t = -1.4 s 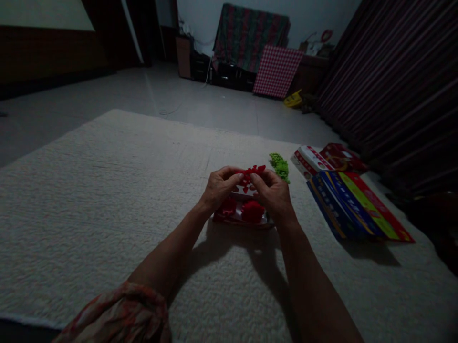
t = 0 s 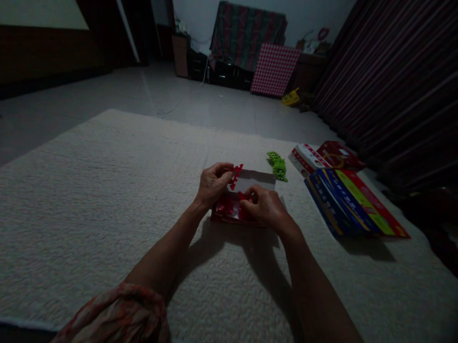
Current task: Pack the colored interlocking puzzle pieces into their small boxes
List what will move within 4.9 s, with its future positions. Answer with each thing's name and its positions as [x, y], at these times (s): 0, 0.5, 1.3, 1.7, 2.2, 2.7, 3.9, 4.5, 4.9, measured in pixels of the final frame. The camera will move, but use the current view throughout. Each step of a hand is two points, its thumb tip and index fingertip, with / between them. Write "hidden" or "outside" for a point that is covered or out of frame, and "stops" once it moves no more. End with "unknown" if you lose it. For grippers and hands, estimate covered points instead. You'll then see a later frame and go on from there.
red interlocking puzzle pieces: [235, 176] [235, 175] [235, 183] [237, 185] [238, 188] [242, 187] [242, 193] [238, 190] [243, 192]
left hand: [234, 173]/[235, 169] [234, 171]/[235, 167] [231, 179]/[237, 174] [233, 178]/[237, 172] [242, 182]/[243, 177] [244, 178]/[246, 177] [242, 191]/[246, 183] [243, 180]/[245, 180] [245, 178]/[245, 180]
right hand: [245, 201]/[245, 199] [237, 196]/[241, 200] [241, 205]/[244, 213] [250, 196]/[254, 205] [243, 187]/[248, 191] [238, 189]/[245, 192] [248, 196]/[243, 190] [247, 193]/[244, 188] [245, 196]/[240, 185]

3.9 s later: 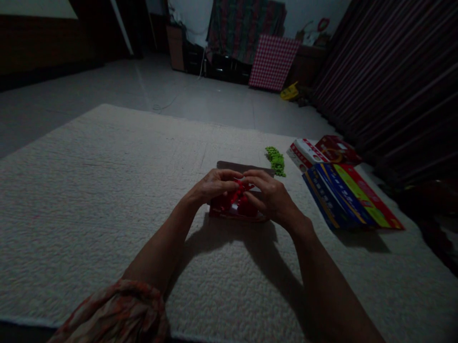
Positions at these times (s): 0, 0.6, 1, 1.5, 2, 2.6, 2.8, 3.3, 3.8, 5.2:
red interlocking puzzle pieces: [240, 189] [236, 186] [240, 188] [237, 188] [233, 187] [232, 180] [231, 180] [232, 187] [230, 192] [229, 195]
left hand: [240, 186]/[244, 179] [241, 175]/[243, 175] [243, 174]/[243, 176] [242, 172]/[241, 180] [239, 167]/[235, 177] [234, 164]/[229, 175] [233, 164]/[229, 174] [235, 179]/[236, 177] [240, 184]/[240, 179] [216, 154]/[220, 154]
right hand: [246, 191]/[241, 185] [245, 189]/[242, 184] [243, 191]/[238, 180] [244, 192]/[241, 185] [237, 193]/[238, 187] [256, 203]/[255, 200] [255, 204]/[256, 202] [252, 198]/[252, 189] [243, 193]/[238, 187] [232, 198]/[231, 187]

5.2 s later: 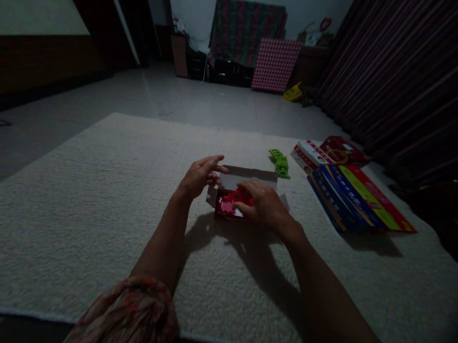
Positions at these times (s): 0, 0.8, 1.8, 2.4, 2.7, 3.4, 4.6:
left hand: [220, 159]/[223, 159] [208, 159]/[212, 156] [205, 182]/[205, 177] [211, 186]/[214, 179] [216, 189]/[218, 179] [224, 198]/[222, 174] [218, 192]/[223, 193]
right hand: [236, 201]/[235, 190] [229, 205]/[230, 200] [305, 205]/[299, 196] [283, 207]/[283, 196] [285, 207]/[283, 196] [274, 208]/[271, 199] [271, 206]/[272, 193]

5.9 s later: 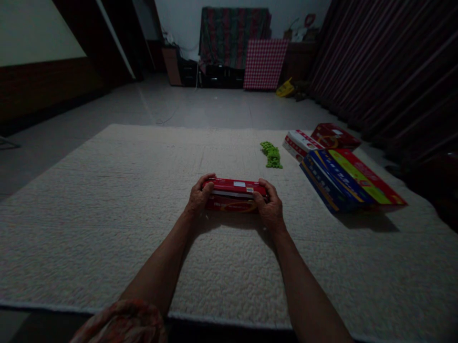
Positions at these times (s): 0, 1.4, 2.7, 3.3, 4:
left hand: [212, 182]/[214, 176] [205, 182]/[212, 175] [211, 196]/[216, 178] [213, 192]/[216, 176] [216, 187]/[216, 177]
right hand: [255, 192]/[259, 181] [257, 192]/[259, 182] [259, 202]/[257, 190] [245, 212]/[247, 195] [256, 214]/[247, 198]

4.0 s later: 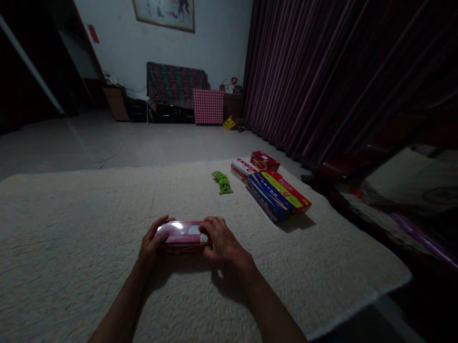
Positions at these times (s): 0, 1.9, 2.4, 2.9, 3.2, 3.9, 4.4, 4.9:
small red cardboard box: [184, 235] [213, 204] [210, 200] [217, 194] stops
small red cardboard box: [265, 162] [265, 162] [265, 162] [265, 162] [265, 162] [264, 161] [263, 161] [260, 149]
left hand: [167, 230]/[168, 218] [190, 195]/[192, 192] [190, 193]/[192, 191] [215, 174]/[219, 168] [240, 167]/[243, 164] [257, 171]/[255, 171] [257, 171]/[255, 172] [247, 158]/[248, 152]
right hand: [211, 248]/[199, 233] [228, 218]/[230, 198] [226, 215]/[230, 196] [241, 192]/[244, 178] [254, 171]/[253, 164] [260, 163]/[270, 161] [262, 166]/[274, 161] [265, 155]/[272, 148]

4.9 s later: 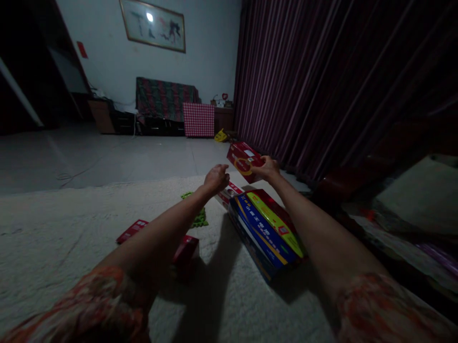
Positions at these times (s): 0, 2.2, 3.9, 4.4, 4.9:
small red cardboard box: [163, 246] [166, 240] [277, 202] [272, 206] [272, 206]
small red cardboard box: [245, 161] [129, 288] hidden [114, 288] [88, 311]
left hand: [226, 175]/[228, 166] [85, 265]/[96, 260] unknown
right hand: [251, 169]/[260, 160] [184, 274]/[197, 237] [281, 218]/[313, 200] [112, 340]/[124, 291] outside/[126, 290]

